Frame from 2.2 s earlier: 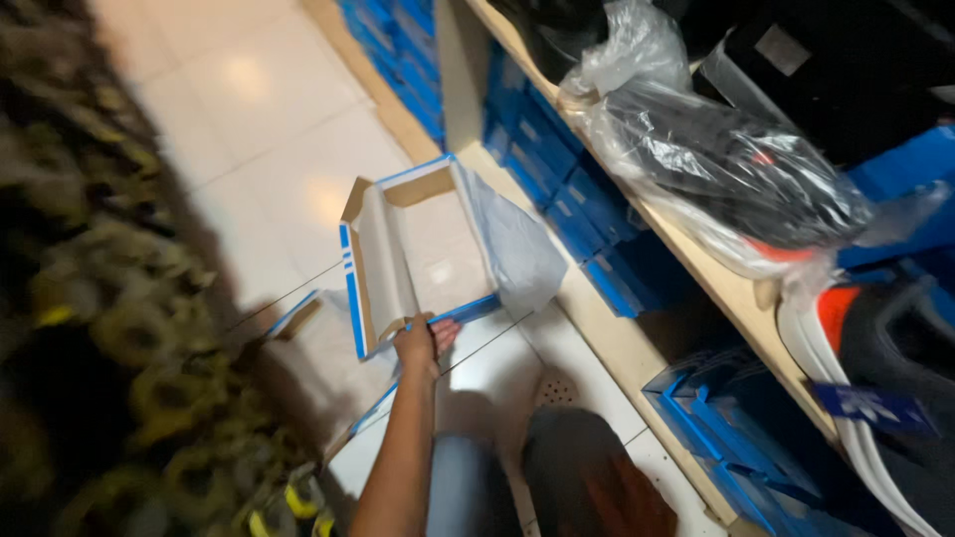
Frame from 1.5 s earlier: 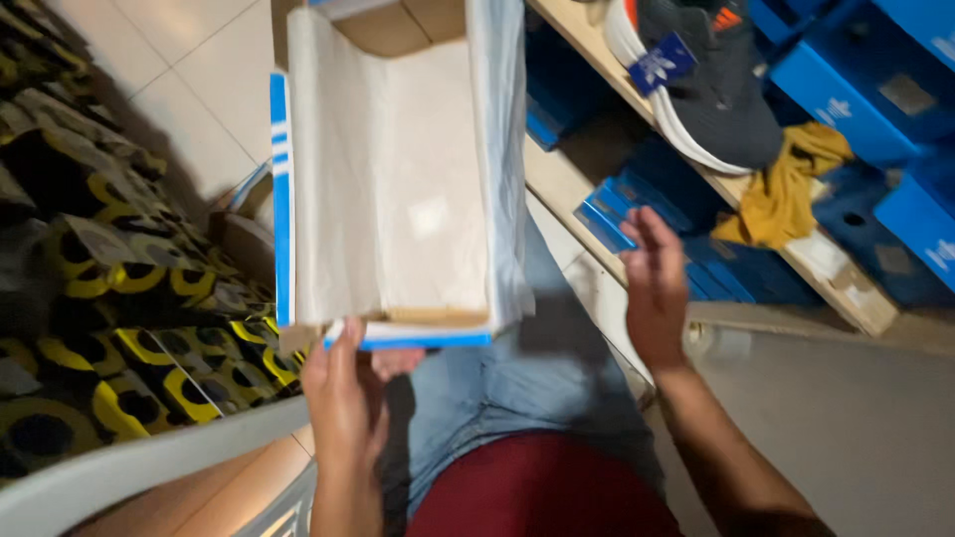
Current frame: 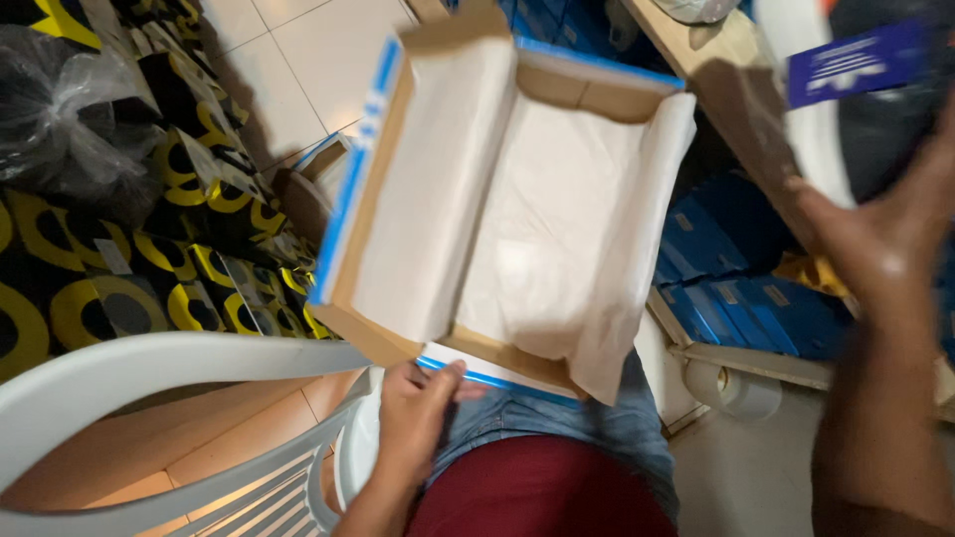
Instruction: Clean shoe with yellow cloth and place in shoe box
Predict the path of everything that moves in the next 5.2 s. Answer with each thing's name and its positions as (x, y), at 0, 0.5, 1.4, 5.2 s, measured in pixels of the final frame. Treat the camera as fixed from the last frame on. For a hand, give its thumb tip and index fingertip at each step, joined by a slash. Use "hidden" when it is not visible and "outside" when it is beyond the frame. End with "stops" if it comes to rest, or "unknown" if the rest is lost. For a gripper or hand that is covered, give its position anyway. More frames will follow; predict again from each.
blue shoe box with hinged lid: (507, 216) (507, 226) (508, 315) (508, 315)
dark gray sneaker with orange heel: (862, 90) (664, 260) (544, 324) (526, 305)
white tissue paper: (530, 224) (507, 188) (494, 246) (561, 374)
left hand: (464, 369)/(437, 396) (399, 352)/(398, 375) (501, 380)/(488, 316) unknown
right hand: (798, 184)/(924, 108) (769, 340)/(787, 212) (625, 357)/(555, 283) (539, 215)/(522, 181)

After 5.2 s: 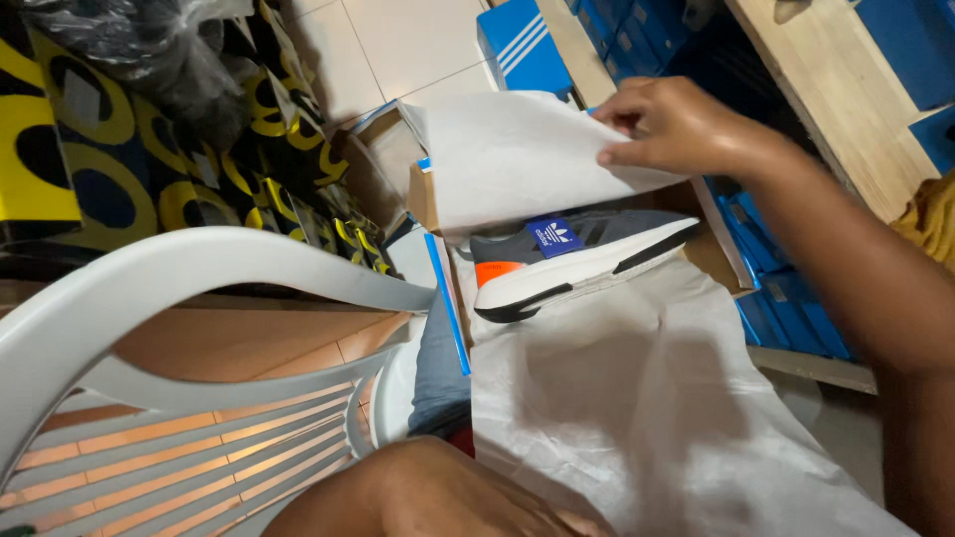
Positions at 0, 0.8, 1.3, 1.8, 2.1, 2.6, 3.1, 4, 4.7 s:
white tissue paper: (612, 328) (625, 346) (634, 358) (594, 250) (605, 231) (656, 187) (676, 222) (608, 232) (584, 255)
right hand: (608, 170)/(593, 136) (759, 366)/(698, 319) (758, 340)/(732, 296) (800, 314)/(792, 310) (822, 235)/(824, 138) (857, 274)/(904, 189) (827, 298)/outside (696, 167)/(712, 135) (607, 282)/(583, 235)

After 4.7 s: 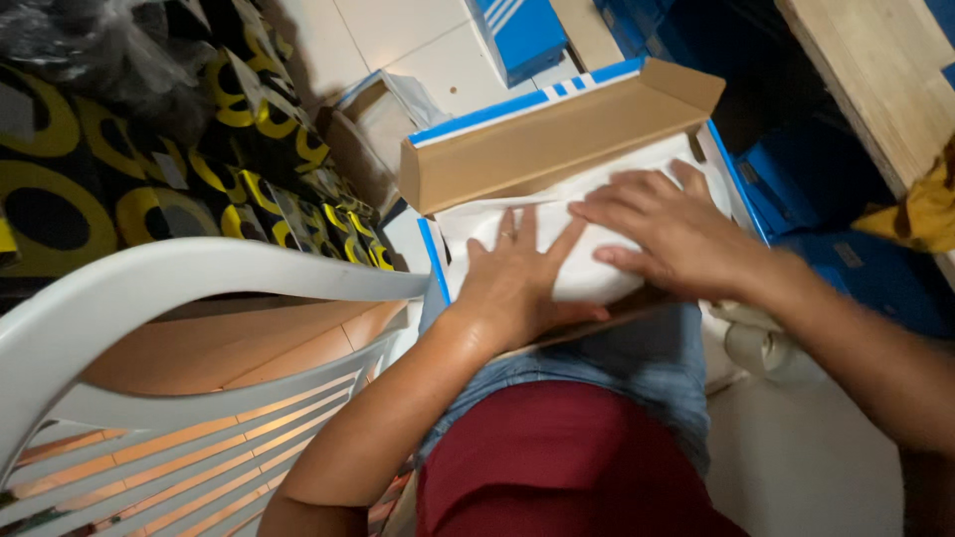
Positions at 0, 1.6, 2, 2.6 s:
blue shoe box with hinged lid: (575, 201) (572, 200) (632, 224) (624, 241)
white tissue paper: (575, 239) (587, 254) (600, 294) hidden
left hand: (607, 324)/(586, 221) (341, 147)/(401, 127) (426, 351)/(443, 216) (492, 374)/(463, 274)
right hand: (598, 270)/(571, 219) (721, 73)/(705, 35) (794, 202)/(789, 116) (806, 249)/(775, 192)

